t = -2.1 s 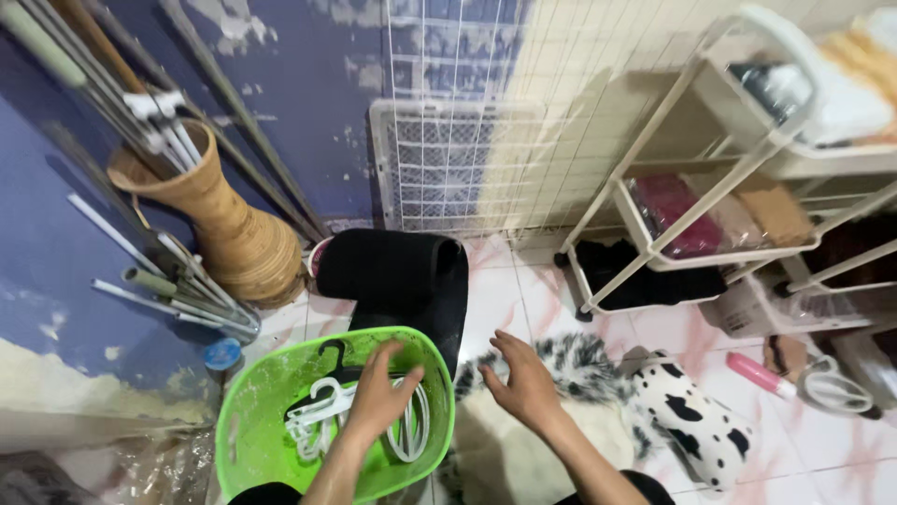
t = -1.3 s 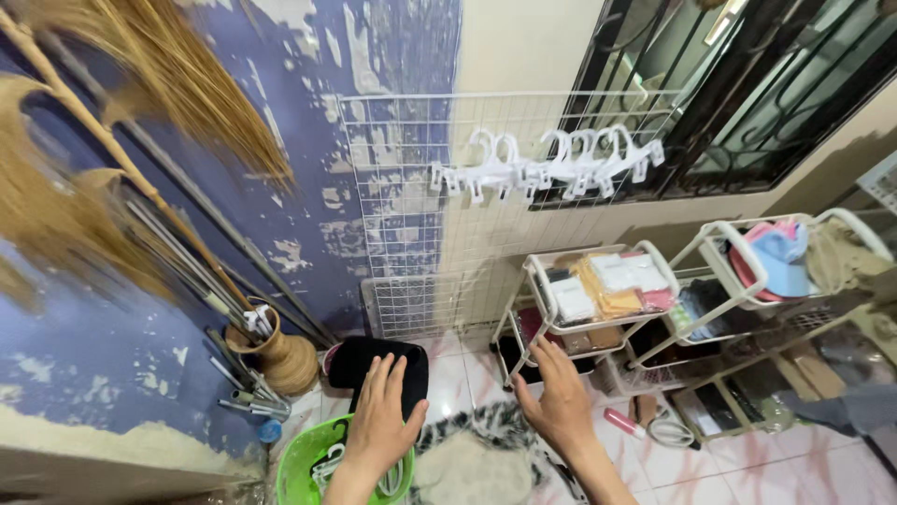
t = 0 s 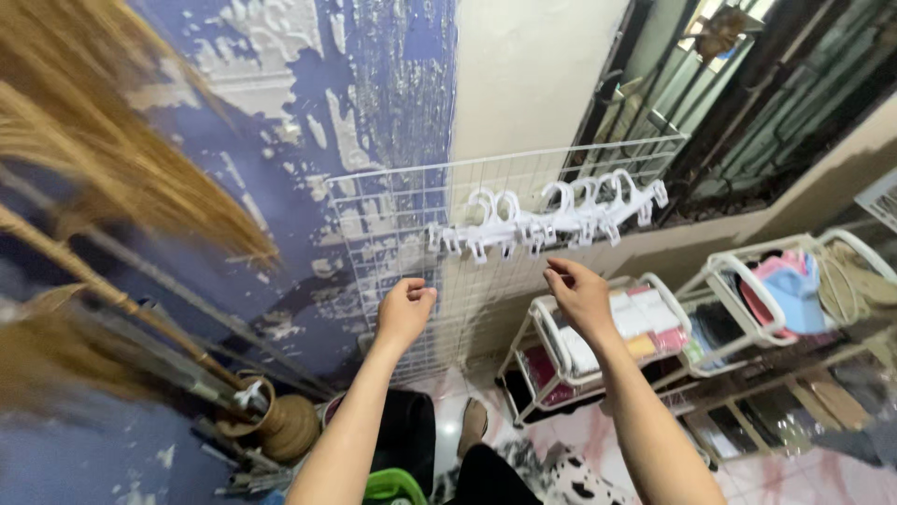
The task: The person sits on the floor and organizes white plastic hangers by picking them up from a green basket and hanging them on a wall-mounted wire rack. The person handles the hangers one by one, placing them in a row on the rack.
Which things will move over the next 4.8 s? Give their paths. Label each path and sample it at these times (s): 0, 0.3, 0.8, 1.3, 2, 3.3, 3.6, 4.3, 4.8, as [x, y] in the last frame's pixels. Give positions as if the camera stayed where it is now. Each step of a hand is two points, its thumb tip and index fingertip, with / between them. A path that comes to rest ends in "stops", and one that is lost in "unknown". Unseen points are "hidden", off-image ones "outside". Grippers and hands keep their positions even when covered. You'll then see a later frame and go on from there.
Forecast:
first bunch of white clip hangers: [505, 230] [495, 235] [489, 227] [504, 229] [510, 234] [517, 241] [498, 260] [392, 383] [365, 467]
left hand: [431, 293]/[420, 284] [447, 258]/[431, 250] [450, 246]/[437, 240] [466, 254]/[451, 249] [475, 259]/[462, 248] [473, 246]/[465, 226] [449, 272]/[440, 251] [327, 411]/[321, 385] outside/[297, 481]
right hand: [549, 273]/[551, 259] [526, 233]/[536, 222] [527, 223]/[534, 218] [547, 229]/[551, 225] [551, 237]/[556, 226] [556, 262]/[561, 246] [546, 274]/[548, 260] [461, 391]/[459, 373] [433, 467]/[428, 441]

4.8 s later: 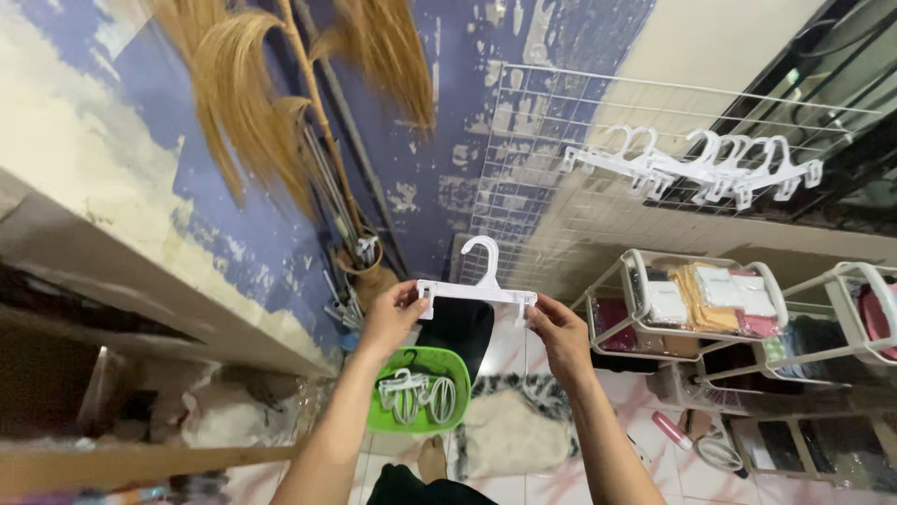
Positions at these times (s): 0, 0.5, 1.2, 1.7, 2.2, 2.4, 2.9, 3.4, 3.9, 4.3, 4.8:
first bunch of white clip hangers: [479, 290] [429, 366] [401, 381] [403, 386] [402, 387] [401, 387] [402, 387] [402, 390] [423, 401] [429, 408] [430, 389]
left hand: [424, 303]/[420, 286] [378, 383]/[373, 365] [373, 388]/[367, 379] [372, 390]/[375, 385] [376, 393]/[375, 387] [377, 395]/[377, 391] [383, 398]/[377, 389] [387, 401]/[380, 383] [409, 397]/[413, 389] [411, 396]/[417, 389] [393, 400]/[395, 372]
right hand: [533, 310]/[530, 296] [478, 381]/[480, 365] [432, 388]/[435, 375] [428, 389]/[429, 380] [423, 394]/[425, 383] [421, 393]/[424, 383] [420, 397]/[423, 384] [422, 399]/[423, 387] [430, 407]/[435, 394] [439, 403]/[441, 400] [444, 390]/[444, 382]

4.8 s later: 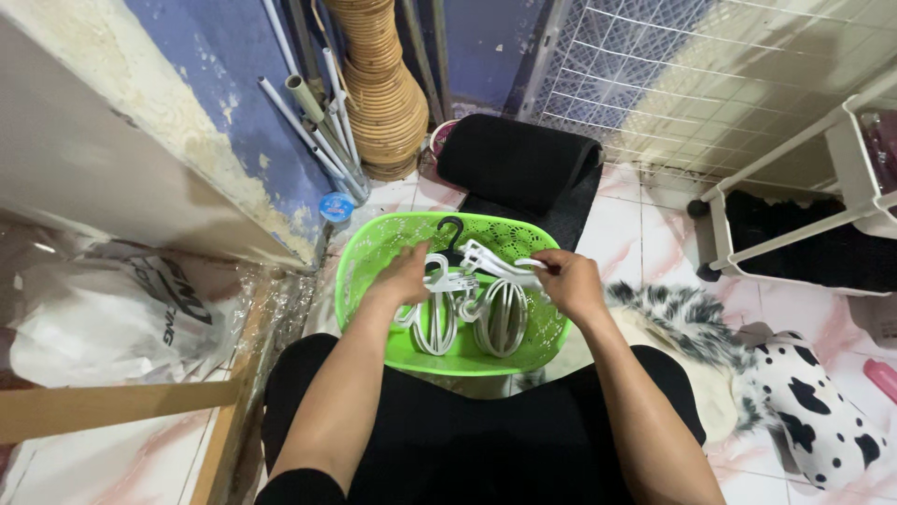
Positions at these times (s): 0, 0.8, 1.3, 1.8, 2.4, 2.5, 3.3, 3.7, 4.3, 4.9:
first bunch of white clip hangers: [502, 268] [487, 309] [478, 310] [421, 308] [396, 302] [392, 297] [376, 298] [387, 301] [403, 291] [401, 253]
third bunch of white clip hangers: [440, 285] [438, 287] [424, 288] [350, 296] [354, 291] [357, 290] [358, 295] [353, 305] [372, 296] [366, 242]
left hand: [421, 294]/[424, 244] [435, 276]/[437, 269] [430, 273]/[440, 261] [374, 272]/[366, 253] [376, 281]/[374, 270] [377, 282]/[375, 271] [387, 283]/[374, 273] [387, 271]/[377, 260] [396, 283]/[401, 279] [403, 255]/[402, 233]
right hand: [535, 270]/[534, 254] [517, 289]/[510, 282] [514, 286]/[504, 279] [457, 285]/[446, 279] [434, 296]/[418, 293] [425, 301]/[411, 298] [403, 300]/[396, 297] [429, 285]/[401, 263] [415, 312]/[425, 300] [454, 271]/[463, 246]

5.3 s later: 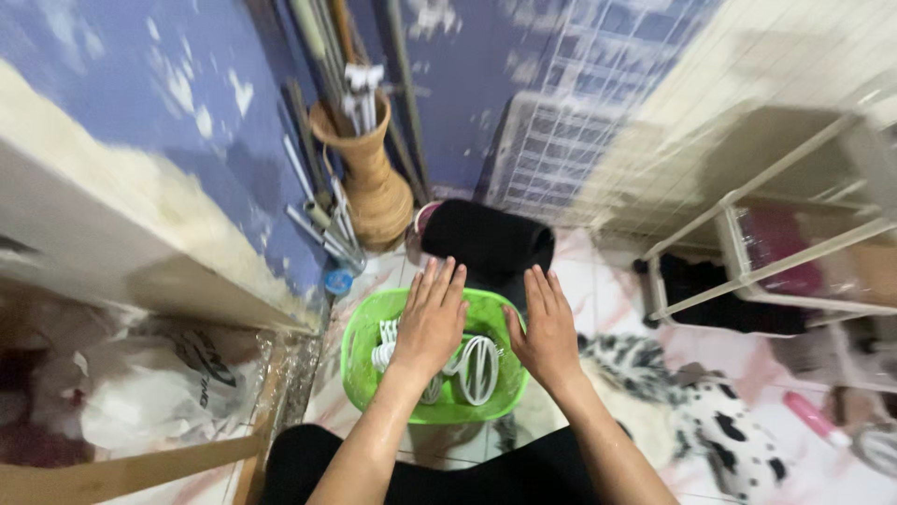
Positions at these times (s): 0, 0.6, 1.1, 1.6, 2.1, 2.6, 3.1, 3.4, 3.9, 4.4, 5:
left hand: [465, 304]/[460, 267] outside unknown
right hand: [510, 309]/[530, 273] outside unknown

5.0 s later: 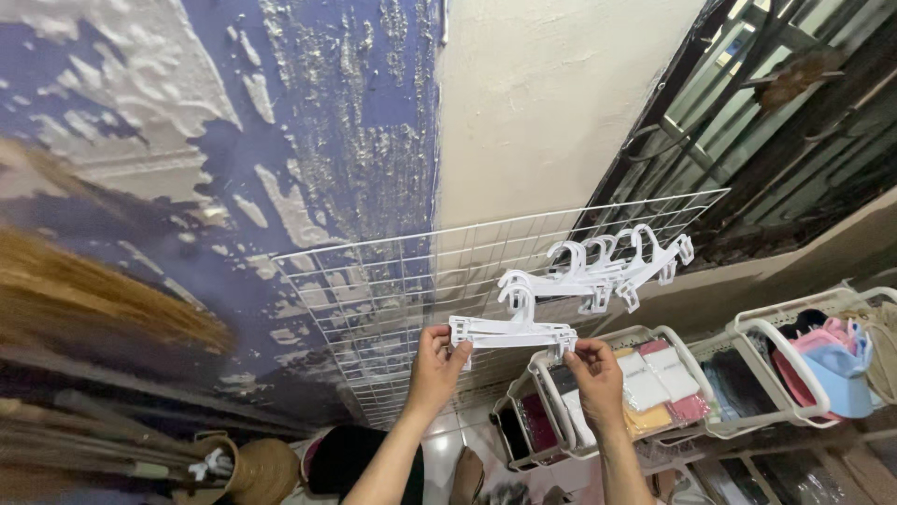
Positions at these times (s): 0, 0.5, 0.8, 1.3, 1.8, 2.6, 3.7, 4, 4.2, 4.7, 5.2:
second bunch of white clip hangers: [514, 332] [430, 473] outside outside outside outside outside outside outside stops
left hand: [468, 342]/[453, 324] outside/[359, 480] outside outside outside outside outside outside outside outside outside
right hand: [569, 354]/[575, 343] [497, 494]/[499, 473] outside outside outside outside outside outside outside outside outside

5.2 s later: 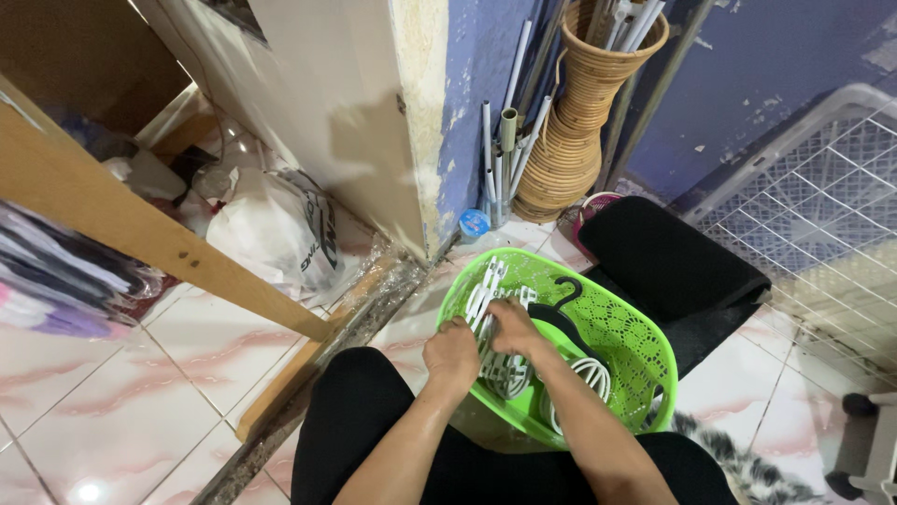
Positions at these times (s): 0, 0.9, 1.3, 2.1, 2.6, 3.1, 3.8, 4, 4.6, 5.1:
second bunch of white clip hangers: [479, 302] [493, 316] [498, 323] [509, 302] [509, 302] [509, 302] [509, 302] [509, 302] hidden hidden
left hand: [463, 346]/[455, 330] [483, 337]/[477, 339] [482, 316]/[484, 303] [522, 283]/[517, 254] [652, 223]/[658, 175] unknown
right hand: [501, 339]/[485, 318] [524, 328]/[534, 310] [514, 341]/[523, 328] [572, 314]/[592, 282] [707, 263]/[768, 214] unknown

